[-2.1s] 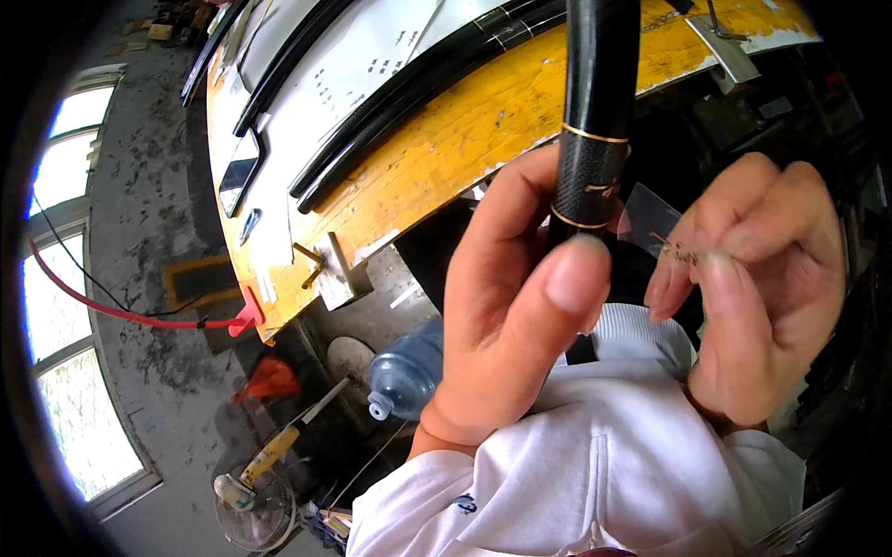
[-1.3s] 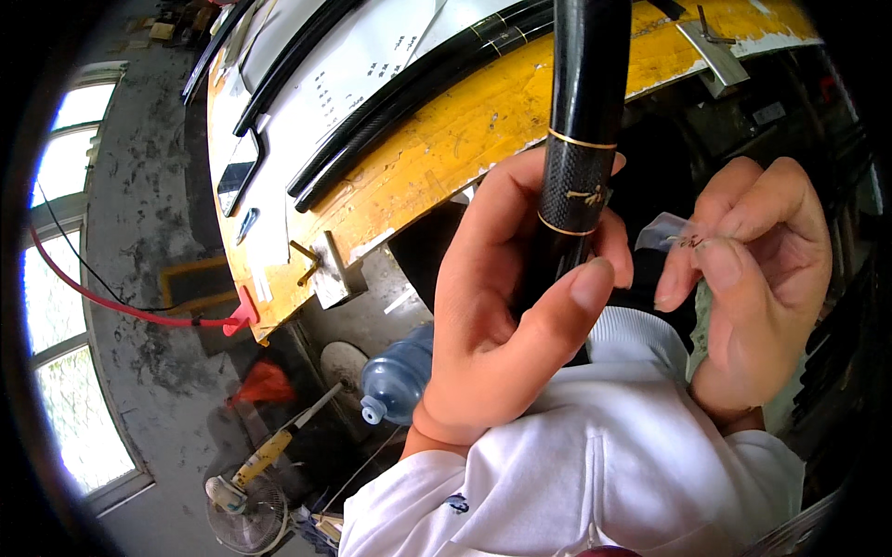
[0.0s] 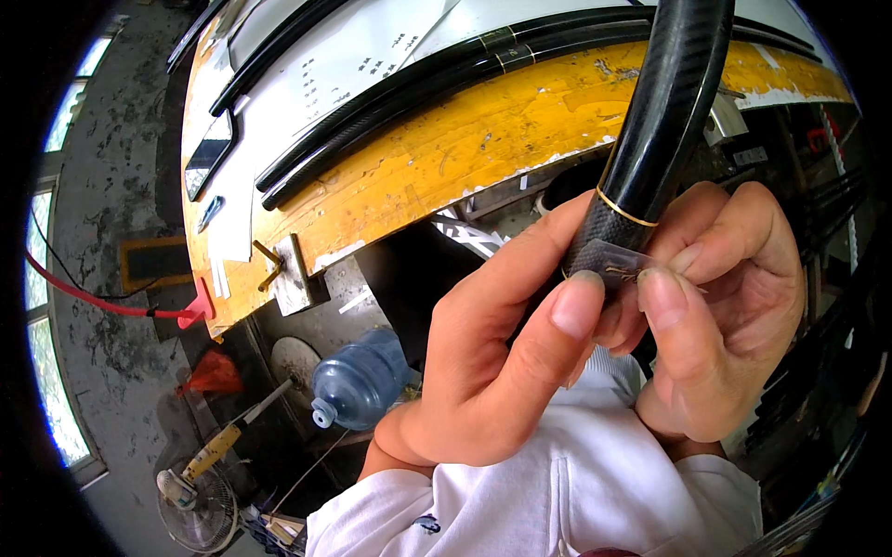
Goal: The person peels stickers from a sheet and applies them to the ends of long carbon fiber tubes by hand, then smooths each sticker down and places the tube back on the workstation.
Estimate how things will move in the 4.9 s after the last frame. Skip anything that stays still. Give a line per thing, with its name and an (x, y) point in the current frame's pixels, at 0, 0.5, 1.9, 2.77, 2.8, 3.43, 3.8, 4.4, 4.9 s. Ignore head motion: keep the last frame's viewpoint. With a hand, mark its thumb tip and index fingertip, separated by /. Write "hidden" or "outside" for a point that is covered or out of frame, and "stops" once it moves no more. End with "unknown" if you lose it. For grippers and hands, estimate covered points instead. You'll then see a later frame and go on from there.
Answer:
black carbon fiber tube with gold rings: (661, 125) (660, 130) (630, 177) (620, 203) (620, 203) (613, 208) (612, 217) (607, 225) (655, 229)
clear sticker with gold lettering: (619, 266) (611, 268) (610, 271) (601, 279) (601, 279) (601, 288) (590, 292) (579, 297) hidden
left hand: (594, 288)/(603, 205) (592, 294)/(594, 205) (565, 276)/(628, 223) (498, 261)/(598, 212) (498, 261)/(599, 212) (500, 255)/(599, 203) (484, 269)/(595, 209) (518, 301)/(600, 240) (617, 356)/(581, 248)
right hand: (659, 276)/(692, 260) (656, 282)/(688, 266) (667, 297)/(675, 267) (673, 292)/(654, 293) (672, 293)/(654, 293) (663, 314)/(660, 309) (653, 303)/(647, 302) (642, 312)/(629, 226) (588, 280)/(576, 246)

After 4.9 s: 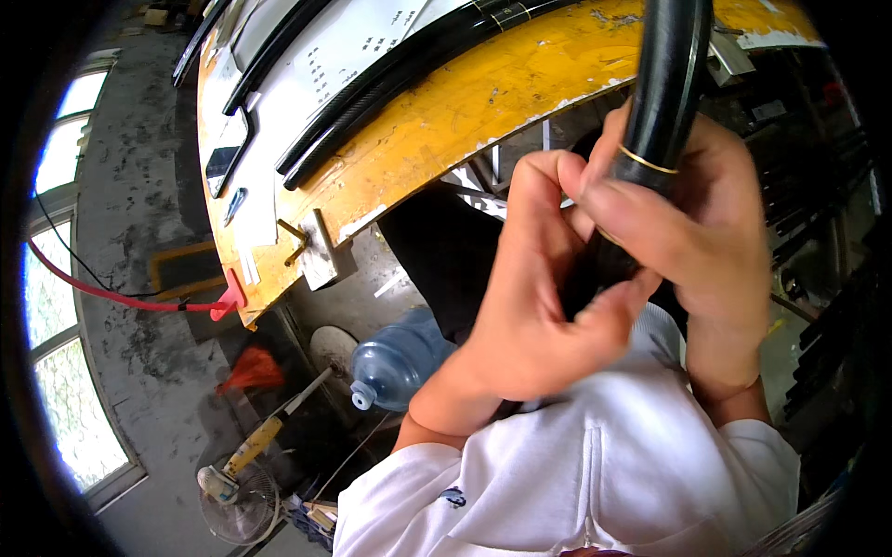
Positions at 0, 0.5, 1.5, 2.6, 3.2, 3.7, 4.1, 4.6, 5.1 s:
black carbon fiber tube with gold rings: (655, 139) (664, 136) (668, 109) (727, 116) (757, 107) (835, 132) hidden outside outside
left hand: (638, 278)/(585, 169) (642, 261)/(574, 196) (631, 280)/(617, 199) (596, 260)/(645, 252) (632, 256)/(606, 231) (649, 221)/(651, 188) (550, 213)/(553, 189) (555, 108)/(532, 64) (412, 47)/(396, 5)
right hand: (593, 193)/(580, 169) (594, 169)/(585, 85) (631, 152)/outside unknown

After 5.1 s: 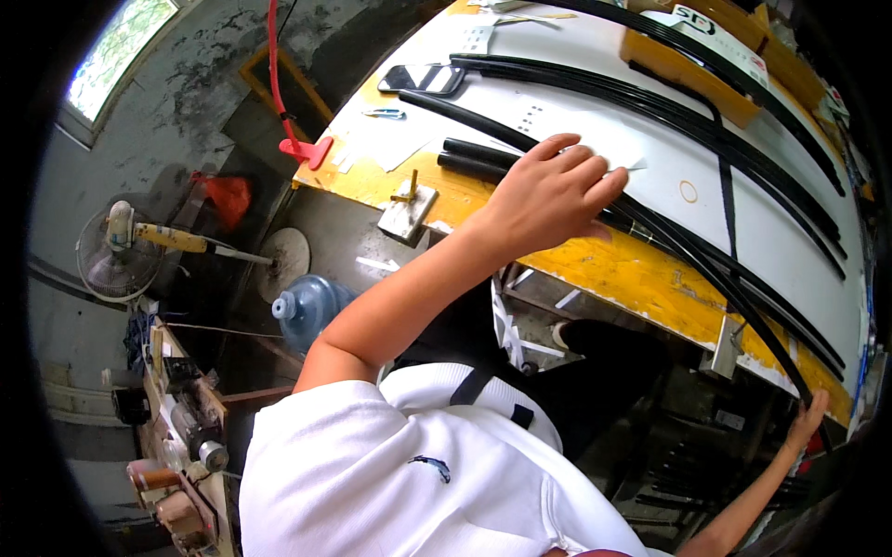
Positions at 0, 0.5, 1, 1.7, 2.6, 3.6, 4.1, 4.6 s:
black carbon fiber tube with gold rings: (683, 248) (618, 265) (623, 281) (613, 282) (603, 294) stops
left hand: (595, 200)/(616, 176) (542, 240)/(553, 219) (552, 260)/(567, 237) (571, 271)/(581, 247) (475, 207)/(486, 181) (550, 193)/(572, 173) (547, 196)/(571, 173) (537, 193)/(562, 170)
right hand: (807, 398)/(817, 386) (796, 375)/(804, 361) (810, 377)/(821, 358) (394, 304)/(363, 264) (603, 159)/(599, 147) (588, 160)/(589, 155) (586, 164)/(591, 158) (573, 155)/(579, 153)

